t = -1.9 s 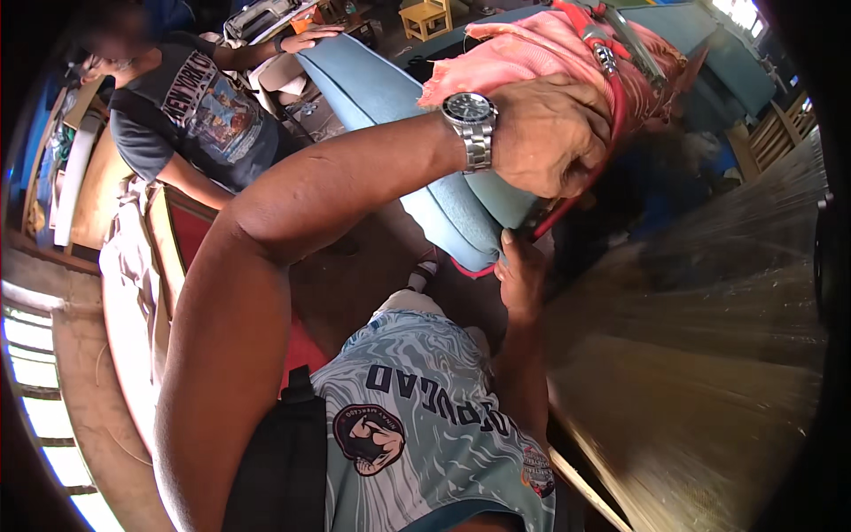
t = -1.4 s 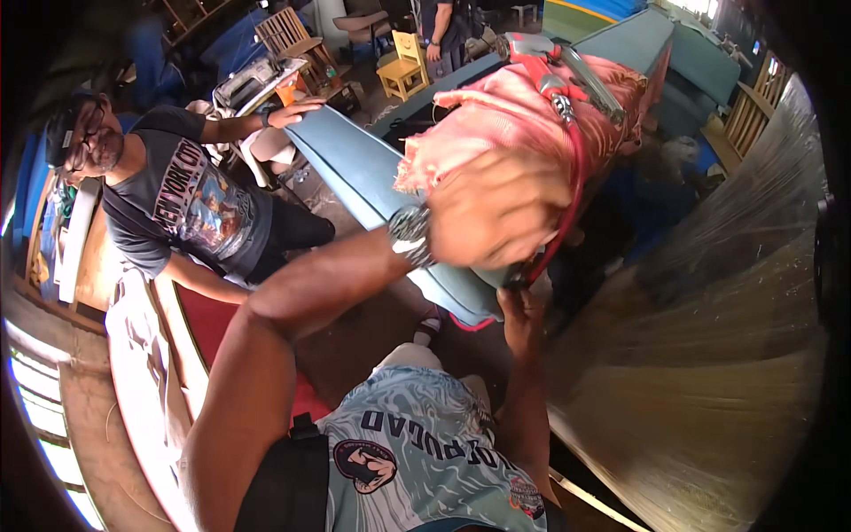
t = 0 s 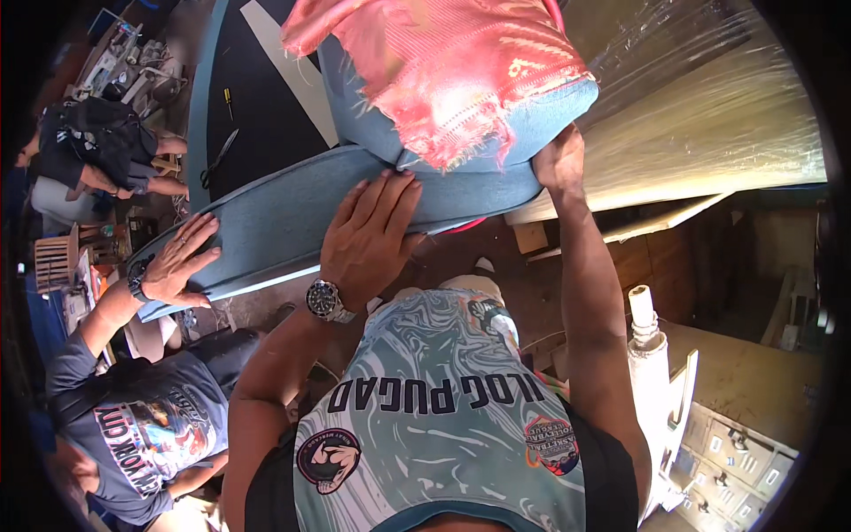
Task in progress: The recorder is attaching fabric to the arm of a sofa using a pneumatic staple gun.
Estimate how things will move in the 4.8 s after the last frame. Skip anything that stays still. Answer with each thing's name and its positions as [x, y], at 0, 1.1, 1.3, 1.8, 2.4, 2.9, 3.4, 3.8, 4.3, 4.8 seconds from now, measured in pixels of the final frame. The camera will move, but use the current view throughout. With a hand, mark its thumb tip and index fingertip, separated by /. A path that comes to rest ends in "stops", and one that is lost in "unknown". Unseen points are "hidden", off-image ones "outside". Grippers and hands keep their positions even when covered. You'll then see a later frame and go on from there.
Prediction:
blue fabric sofa arm cover: [319, 213] [374, 217] [378, 215] [384, 177] [388, 170] [411, 192] [355, 236] [371, 226] [366, 232] [317, 236]
left hand: [414, 235]/[417, 183] [508, 214]/[513, 181] [503, 203]/[513, 169] [495, 186]/[510, 145] [494, 193]/[504, 163] [497, 209]/[508, 177] [507, 217]/[525, 182] [320, 234]/[292, 191] [497, 230]/[510, 183] [475, 233]/[489, 192]
right hand: [546, 113]/[541, 114] [528, 98]/[512, 126] [541, 108]/[521, 132] [518, 158]/[514, 142] [508, 147]/[507, 145] [546, 141]/[532, 146] [550, 112]/[538, 123] [549, 107]/[537, 120] [563, 117]/[550, 129] [558, 109]/[540, 124]

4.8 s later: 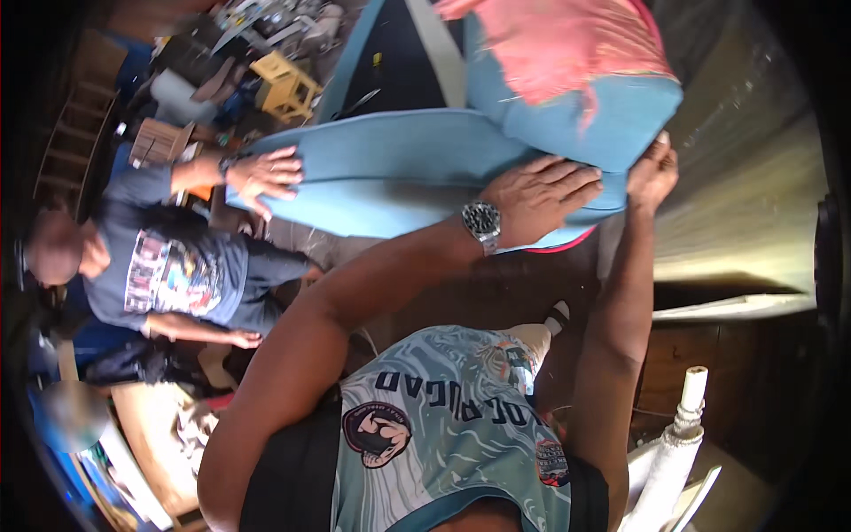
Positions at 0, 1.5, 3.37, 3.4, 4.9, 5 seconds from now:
red and grey pneumatic staple gun: hidden outside [705, 240] [701, 240] [604, 179] [603, 181]
blue fabric sofa arm cover: [412, 173] [373, 161] [453, 175] [450, 177] [428, 185] [429, 191]
left hand: [559, 223]/[583, 183] [636, 137]/[617, 139] [598, 141]/[597, 128] [597, 140]/[597, 128] [577, 111]/[570, 107] [578, 111]/[571, 108]
right hand: [663, 132]/[646, 146] [632, 131]/[622, 133] [738, 265]/[721, 250] [734, 264]/[716, 252] [652, 168]/[620, 190] [649, 166]/[619, 191]

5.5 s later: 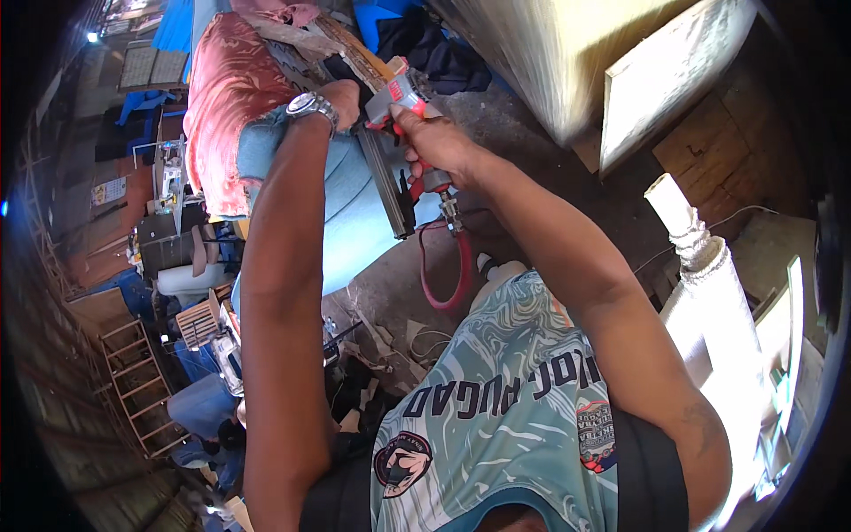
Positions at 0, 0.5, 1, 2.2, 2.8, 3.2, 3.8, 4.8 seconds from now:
red and grey pneumatic staple gun: [403, 130] [399, 120] [400, 113] outside [218, 39] [195, 68] [181, 116] [181, 116]
blue fabric sofa arm cover: [348, 233] [333, 225] [333, 225] [333, 225] [333, 225] [333, 225] [333, 225] [328, 234]
left hand: [347, 107]/[348, 105] [352, 41]/[359, 36] [153, 225]/[167, 216] [275, 238]/[258, 235] [287, 299]/[287, 288] [228, 477]/[221, 467] [240, 304]/[237, 298] [246, 262]/[246, 261]
right hand: [394, 108]/[400, 141] [396, 99]/[402, 134] [390, 98]/[410, 137] [271, 27]/[209, 22] [199, 78]/[183, 73] [153, 176]/[138, 183] [314, 308]/[298, 303] [257, 238]/[259, 234]

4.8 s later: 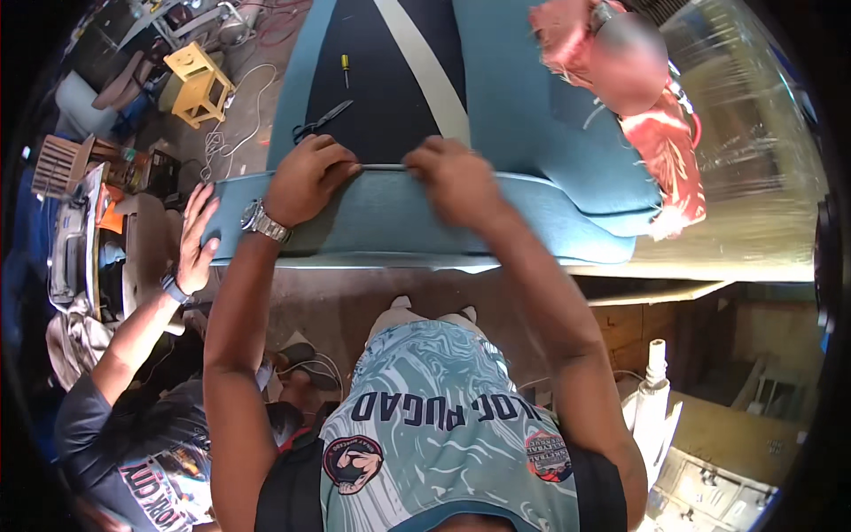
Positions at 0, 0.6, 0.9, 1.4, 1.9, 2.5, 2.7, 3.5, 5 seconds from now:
blue fabric sofa arm cover: [399, 215] [421, 221] [429, 221] [393, 216] [370, 206] [370, 213] [384, 214] [365, 210] [360, 201]
left hand: [351, 168]/[347, 165] [450, 165]/[442, 163] [525, 184]/[511, 178] [554, 184]/[546, 180] [519, 174]/[515, 175] [296, 170]/[295, 166] [294, 171]/[293, 166] [289, 264]/[287, 235] [285, 264]/[282, 254]
right hand: [427, 166]/[426, 162] [478, 189]/[482, 172] [534, 224]/[552, 197] [540, 225]/[566, 196] [558, 233]/[569, 205] [360, 168]/[363, 155] [366, 163]/[372, 160] [388, 220]/[378, 188] [361, 263]/[355, 252]

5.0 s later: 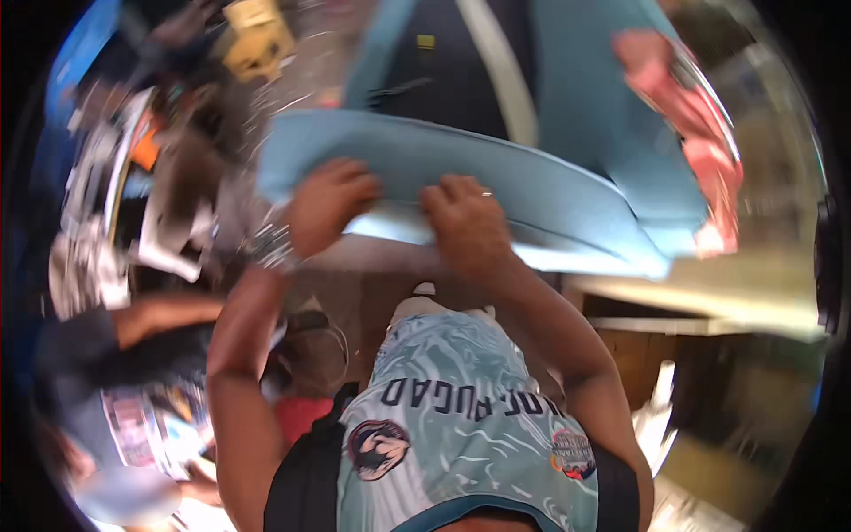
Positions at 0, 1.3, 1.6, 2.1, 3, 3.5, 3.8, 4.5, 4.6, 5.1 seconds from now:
blue fabric sofa arm cover: [425, 173] [487, 198] [478, 184] [481, 200] [481, 200] [462, 195] [451, 194] [464, 202] stops
left hand: [363, 205]/[363, 194] [564, 255]/[572, 241] [577, 253]/[578, 241] [606, 274]/[621, 260] [608, 254]/[611, 224] [630, 297]/[647, 271] [623, 299]/[642, 270] [625, 302]/[642, 272] [626, 302]/[642, 272] [630, 294]/[642, 272]
right hand: [444, 218]/[442, 206] [599, 267]/[606, 251] [596, 257]/[602, 251] [655, 290]/[666, 278] [674, 285]/[675, 278] [649, 259]/[642, 252] [639, 242]/[633, 239] [651, 252]/[650, 245] [649, 254]/[648, 248] [654, 245]/[641, 240]

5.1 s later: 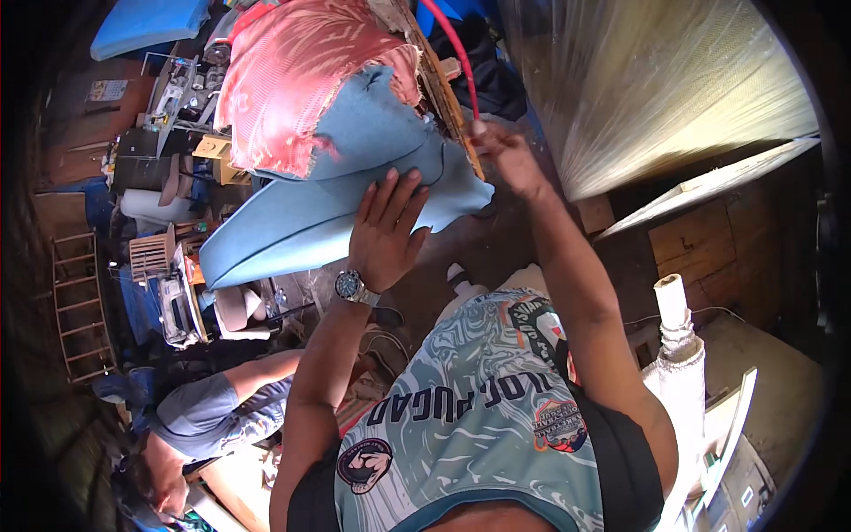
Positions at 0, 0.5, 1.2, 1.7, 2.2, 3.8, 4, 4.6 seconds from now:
red and grey pneumatic staple gun: [263, 0] [263, 0] [263, 0] outside outside [490, 184] [490, 178] [498, 171]
blue fabric sofa arm cover: [330, 215] [322, 222] [331, 208] [326, 209] [328, 219] [282, 240] [285, 240] [288, 234]
left hand: [426, 228]/[423, 192] [443, 184]/[419, 168] [460, 176]/[441, 161] [460, 176]/[443, 158] [444, 189]/[419, 169] [432, 174]/[394, 170] stops
right hand: [478, 128]/[468, 134] [440, 146]/[444, 151] [296, 9]/outside [271, 15]/outside [429, 0]/outside [528, 179]/[507, 220] [524, 169]/[500, 206] [533, 161]/[494, 185]

